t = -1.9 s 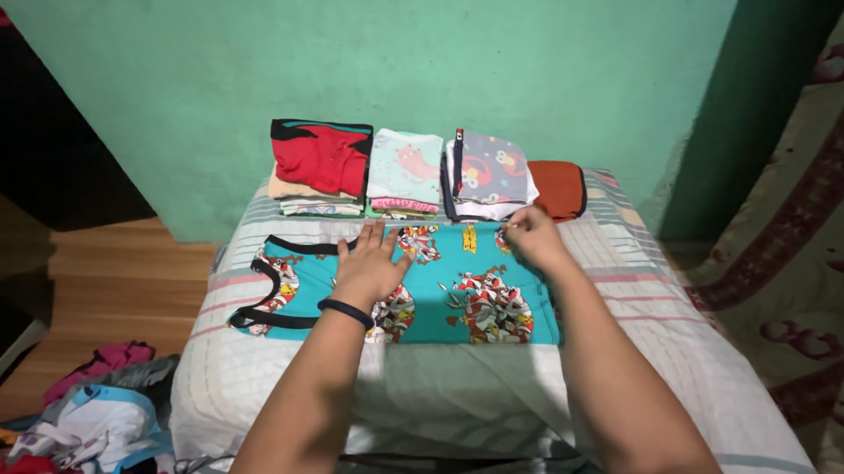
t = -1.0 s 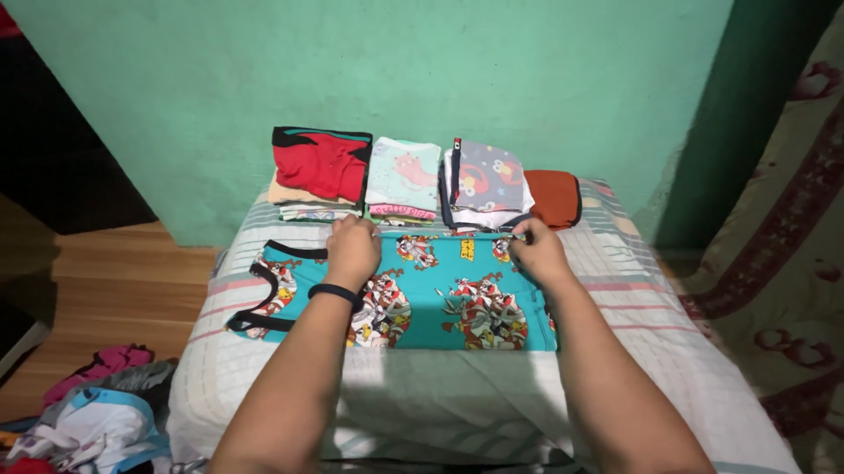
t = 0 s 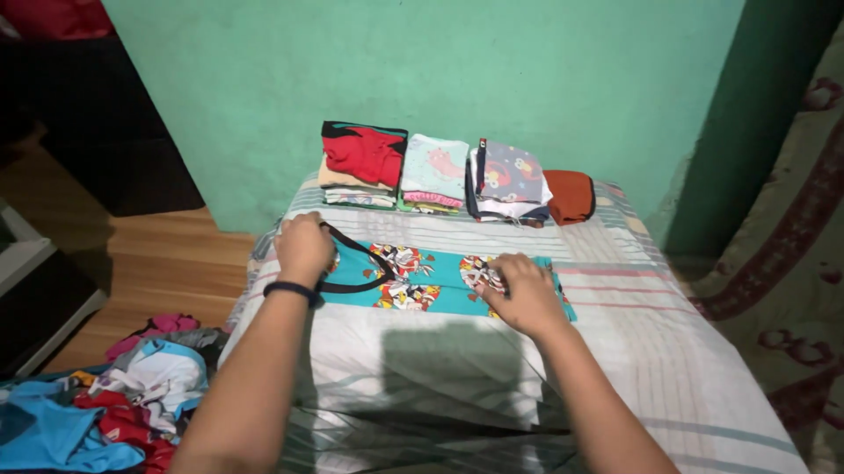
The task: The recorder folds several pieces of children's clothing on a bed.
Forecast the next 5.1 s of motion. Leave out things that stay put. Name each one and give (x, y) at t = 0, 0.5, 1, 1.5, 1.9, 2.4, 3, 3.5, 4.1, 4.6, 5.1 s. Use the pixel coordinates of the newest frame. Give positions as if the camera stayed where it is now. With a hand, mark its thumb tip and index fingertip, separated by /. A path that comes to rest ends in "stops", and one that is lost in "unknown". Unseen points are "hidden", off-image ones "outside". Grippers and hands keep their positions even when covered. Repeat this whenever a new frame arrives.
teal cartoon-print tank top with black trim: (425, 280) (423, 280) (427, 280) (430, 280) (441, 281) (423, 280) (390, 277) (388, 278) (389, 276) (387, 273) (374, 272)
left hand: (326, 226)/(323, 221) (303, 236)/(307, 231) (317, 222)/(300, 226) (414, 260)/(395, 237) (448, 277)/(416, 248) (553, 312)/(525, 269) (413, 264)/(430, 242) (416, 288)/(399, 272) (424, 253)/(415, 244) (488, 283)/(445, 250) (437, 262)/(437, 245)
right hand: (479, 290)/(492, 266) (479, 292)/(493, 270) (481, 294)/(492, 271) (483, 292)/(494, 265) (512, 268)/(532, 255) (644, 275)/(602, 253) (652, 273)/(604, 253) (654, 274)/(606, 253) (643, 270)/(602, 255) (641, 266)/(599, 251) (568, 257)/(555, 256)

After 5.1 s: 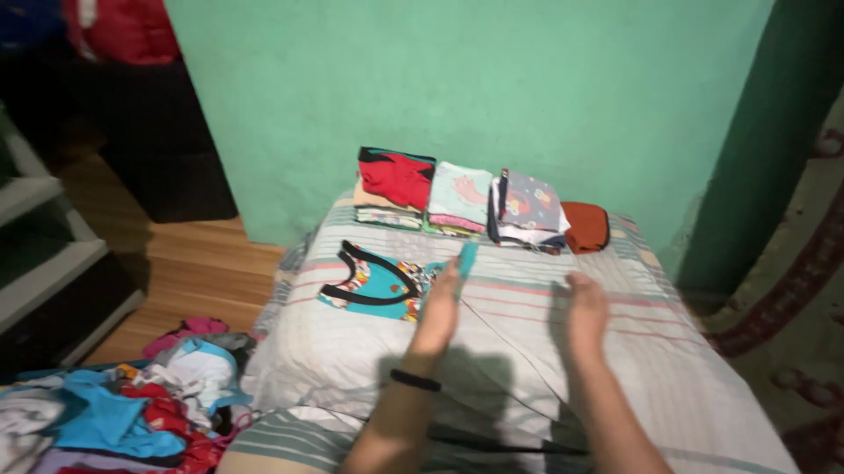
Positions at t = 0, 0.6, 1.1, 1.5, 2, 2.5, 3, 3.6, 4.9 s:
teal cartoon-print tank top with black trim: (400, 283) (366, 278) (366, 287) (352, 281) (353, 280) (347, 281) (410, 252) (430, 301) (427, 301)
left hand: (459, 277)/(459, 262) (325, 270)/(327, 254) (379, 263)/(366, 253) (406, 259)/(379, 243) (414, 274)/(390, 248) (396, 255)/(384, 242) (358, 217)/(391, 203) (423, 284)/(412, 257) (405, 290)/(387, 285)
right hand: (581, 280)/(569, 279) (355, 296)/(369, 261) (353, 328)/(366, 281) (368, 354)/(387, 310) (372, 359)/(384, 318) (390, 345)/(392, 325) (467, 262)/(432, 276) (434, 290)/(444, 265) (457, 294)/(466, 287)

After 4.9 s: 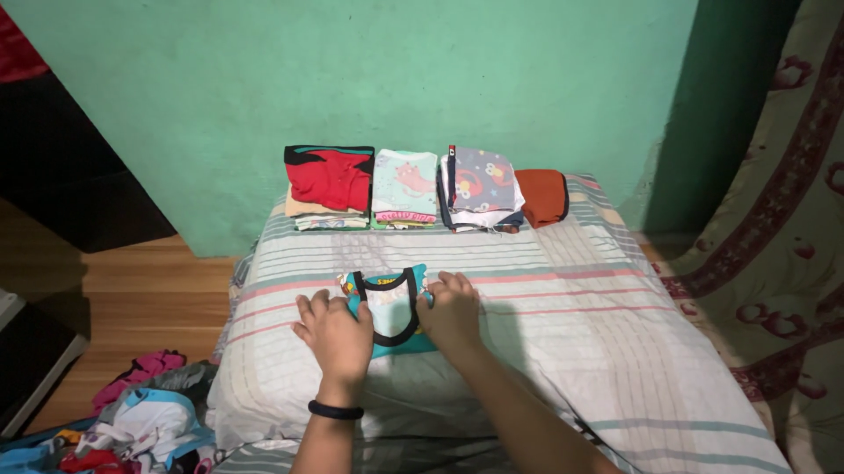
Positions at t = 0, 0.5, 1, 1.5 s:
teal cartoon-print tank top with black trim: (390, 312) (395, 300) (366, 210) (329, 165)
left hand: (364, 307)/(344, 303) (367, 287)/(353, 276) (328, 199)/(310, 164) (326, 164)/(310, 142)
right hand: (421, 299)/(430, 288) (427, 287)/(433, 278) (407, 206)/(413, 184) (336, 173)/(341, 144)

